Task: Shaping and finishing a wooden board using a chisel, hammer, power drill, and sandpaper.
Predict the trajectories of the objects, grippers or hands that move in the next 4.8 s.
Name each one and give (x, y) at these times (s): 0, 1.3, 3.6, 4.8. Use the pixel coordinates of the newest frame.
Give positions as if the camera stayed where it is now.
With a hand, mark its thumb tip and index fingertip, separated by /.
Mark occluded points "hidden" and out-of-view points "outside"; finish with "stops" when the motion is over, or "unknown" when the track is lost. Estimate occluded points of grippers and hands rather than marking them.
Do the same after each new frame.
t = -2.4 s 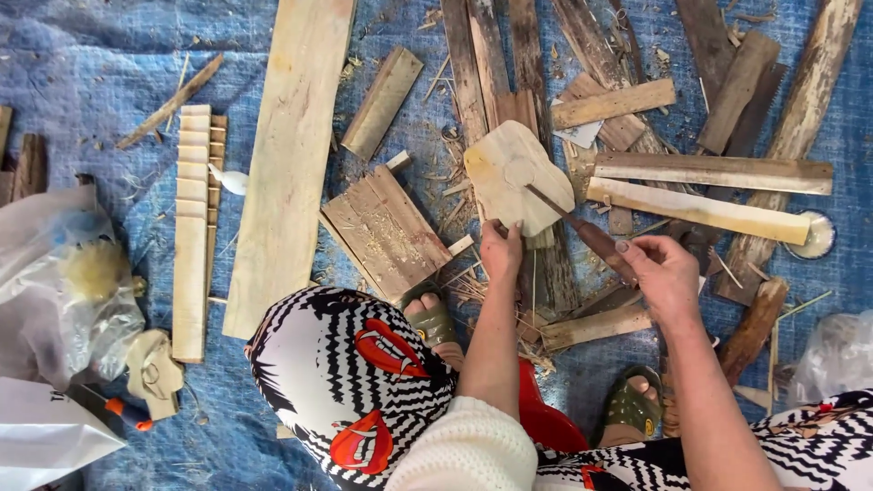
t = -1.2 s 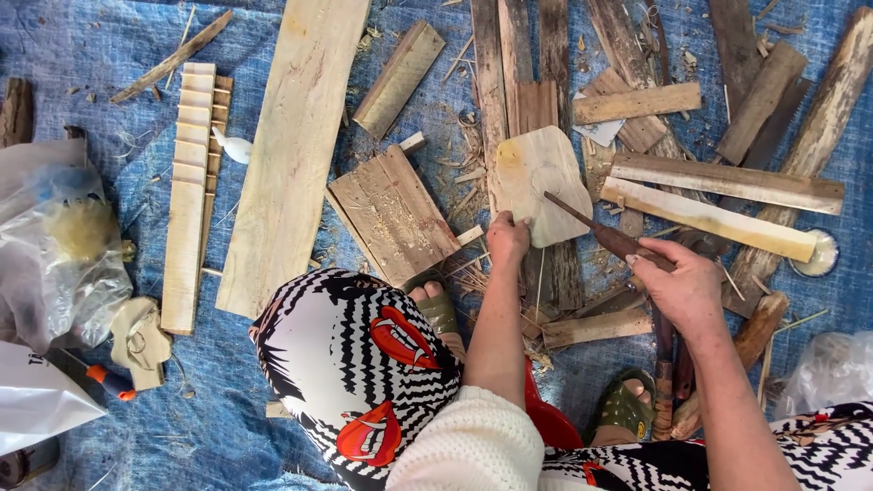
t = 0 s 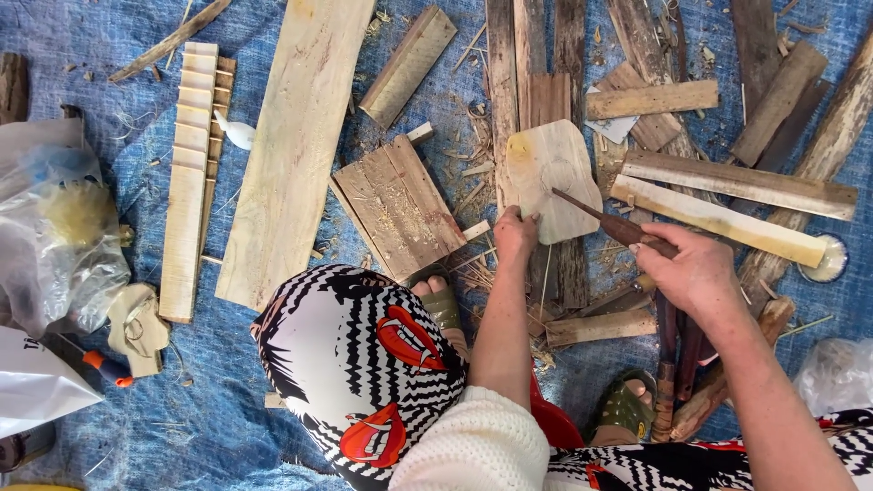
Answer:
narrow chisel with dark wooden handle: (617, 226) (564, 186) (620, 197) (620, 197)
left hand: (534, 217)/(519, 215) (526, 212)/(507, 216) (637, 106)/(640, 69) (619, 108)/(621, 70)
right hand: (643, 257)/(647, 234) (574, 187)/(588, 205) unknown

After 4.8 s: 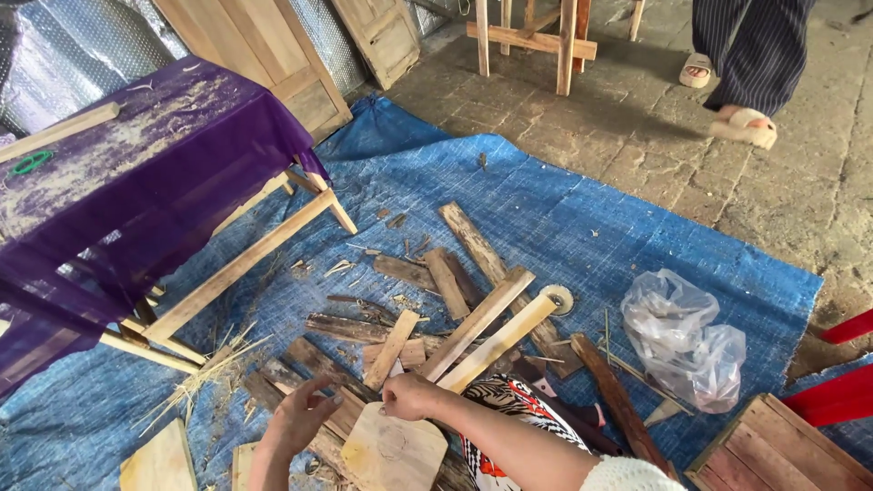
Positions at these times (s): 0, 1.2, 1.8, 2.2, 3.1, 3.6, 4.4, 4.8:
red power drill: hidden (536, 64) (491, 138) (477, 160) (436, 435) (421, 467) (395, 463) (389, 458)
left hand: (336, 401)/(328, 384) (338, 393)/(330, 372) (372, 437)/(364, 406) (479, 454)/(466, 423) (370, 437)/(400, 420) (368, 468)/(385, 451) (354, 472)/(369, 458) (340, 465)/(358, 446)
right hand: (388, 412)/(392, 406) (504, 296)/(492, 288) unknown

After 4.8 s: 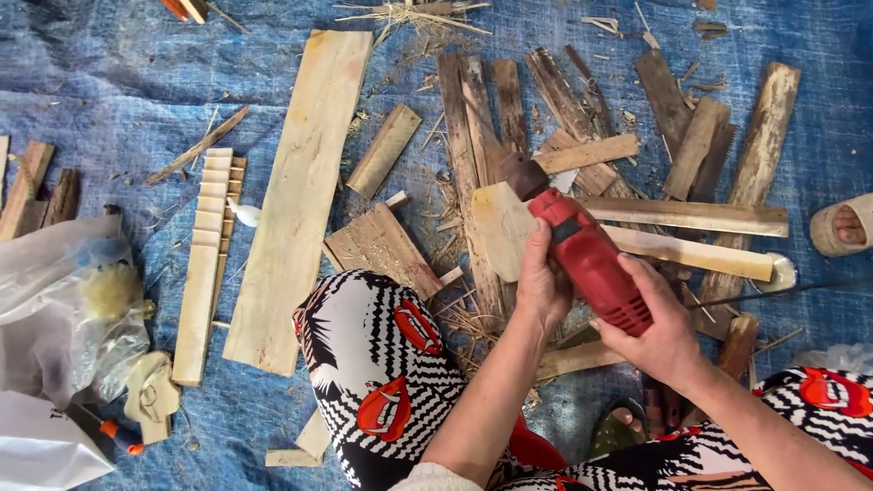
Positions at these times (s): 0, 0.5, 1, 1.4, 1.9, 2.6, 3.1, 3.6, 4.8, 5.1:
guitar-shaped pale wooden board: (506, 229) (506, 229) (506, 229) (506, 229) (506, 229) (506, 229) (522, 227) (522, 220) (518, 212) (515, 227)
red power drill: (591, 259) (608, 265) (620, 284) (614, 276) (609, 269) (677, 294) (676, 311) (665, 314) (676, 283) (675, 271)
left hand: (539, 217)/(556, 214) (614, 245)/(585, 205) (570, 243)/(578, 224) (528, 218)/(560, 224) (541, 208)/(572, 218) (549, 271)/(556, 281) (513, 266)/(489, 258) (501, 255)/(492, 252) (507, 250)/(501, 254) (640, 299)/(619, 312)
right hand: (590, 321)/(616, 256) (597, 334)/(638, 262) (631, 350)/(652, 270) (658, 339)/(635, 279) (620, 342)/(610, 306) (707, 387)/(696, 350) (709, 412)/(696, 389) (688, 412)/(675, 384) (691, 379)/(687, 352) (701, 352)/(700, 328)

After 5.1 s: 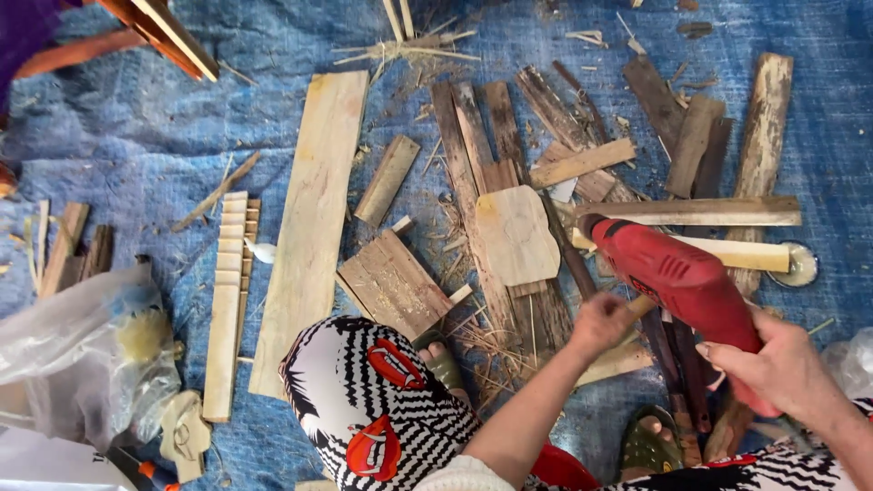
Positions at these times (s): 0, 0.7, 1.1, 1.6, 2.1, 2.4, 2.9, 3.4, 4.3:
guitar-shaped pale wooden board: (517, 236) (517, 236) (517, 236) (517, 236) (518, 229) (519, 226) (508, 226) (527, 222) (599, 236)
red power drill: (675, 277) (687, 272) (712, 266) (722, 274) stops
small piece of sandpaper: (562, 190) (562, 190) (562, 190) (562, 190) (562, 190) (562, 190) (565, 192) (619, 173) (657, 234)
dark metal claw hammer: hidden (709, 320) (709, 320) (685, 307) (605, 290) (649, 273) (650, 303) (651, 329) (651, 329)
left hand: (649, 304)/(630, 317) (592, 350)/(583, 334) (587, 345)/(575, 330) (550, 306)/(540, 300) (513, 285)/(506, 282) (508, 267)/(491, 269) (473, 234)/(467, 235) (487, 221)/(481, 220) (552, 222)/(546, 206)
right hand: (713, 357)/(712, 332) (731, 301)/(733, 272) (773, 310)/(767, 263) (663, 328)/(687, 317) (614, 326)/(622, 305) (648, 297)/(663, 272) (567, 203)/(580, 200) (620, 179)/(624, 143) (628, 241)/(640, 211)

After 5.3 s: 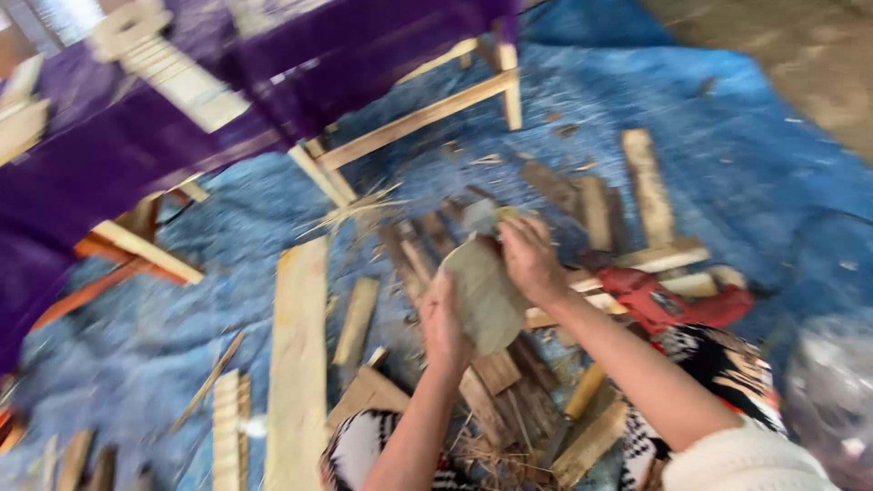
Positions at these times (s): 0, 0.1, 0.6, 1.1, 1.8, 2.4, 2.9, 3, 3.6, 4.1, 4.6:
guitar-shaped pale wooden board: (488, 286) (488, 279) (498, 281) (477, 268) (460, 232) (465, 228) (450, 225) (449, 226) (480, 238) (480, 250) (498, 258)
small piece of sandpaper: (482, 218) (477, 213) (493, 216) (503, 211) (445, 276) (473, 217) (524, 189) (520, 198) (516, 243) (517, 223) (517, 221)
left hand: (440, 278)/(447, 271) (438, 272)/(446, 266) (446, 276)/(451, 267) (414, 272)/(428, 271) (385, 263)/(399, 252) (387, 263)/(402, 251) (367, 275)/(397, 251) (356, 274)/(393, 253) (436, 264)/(449, 266) (437, 272)/(458, 284) (458, 275)/(475, 285)
right hand: (499, 238)/(494, 223) (493, 237)/(491, 221) (492, 246)/(496, 229) (501, 250)/(497, 227) (457, 305)/(454, 295) (466, 269)/(456, 259) (543, 206)/(553, 175) (519, 212)/(537, 188) (514, 246)/(520, 217) (523, 219)/(514, 213) (532, 213)/(523, 205)

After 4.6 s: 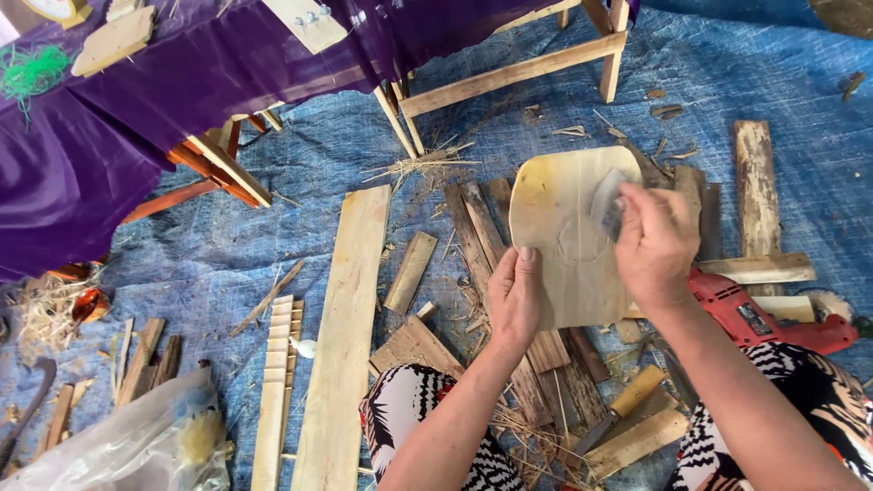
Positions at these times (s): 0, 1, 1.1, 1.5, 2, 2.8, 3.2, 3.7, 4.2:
guitar-shaped pale wooden board: (574, 237) (594, 252) (596, 258) (542, 220) (521, 199) (558, 235) (554, 255) (560, 257) (539, 242)
small piece of sandpaper: (610, 202) (544, 225) (570, 216) (525, 265) (528, 270) (506, 326) (501, 317) (555, 254) (656, 173)
left hand: (529, 247)/(544, 260) (541, 250)/(560, 261) (546, 252)/(563, 265) (486, 234)/(511, 251) (464, 224)/(489, 228) (533, 251)/(552, 219) (547, 242)/(565, 224) (496, 261)/(513, 256) (507, 243)/(528, 249)
right hand: (627, 196)/(620, 186) (552, 228)/(541, 223) (585, 200)/(572, 195) (538, 248)/(525, 242) (534, 257)/(528, 252) (524, 305)/(508, 306) (511, 294)/(518, 308) (561, 253)/(560, 233) (680, 167)/(675, 154)

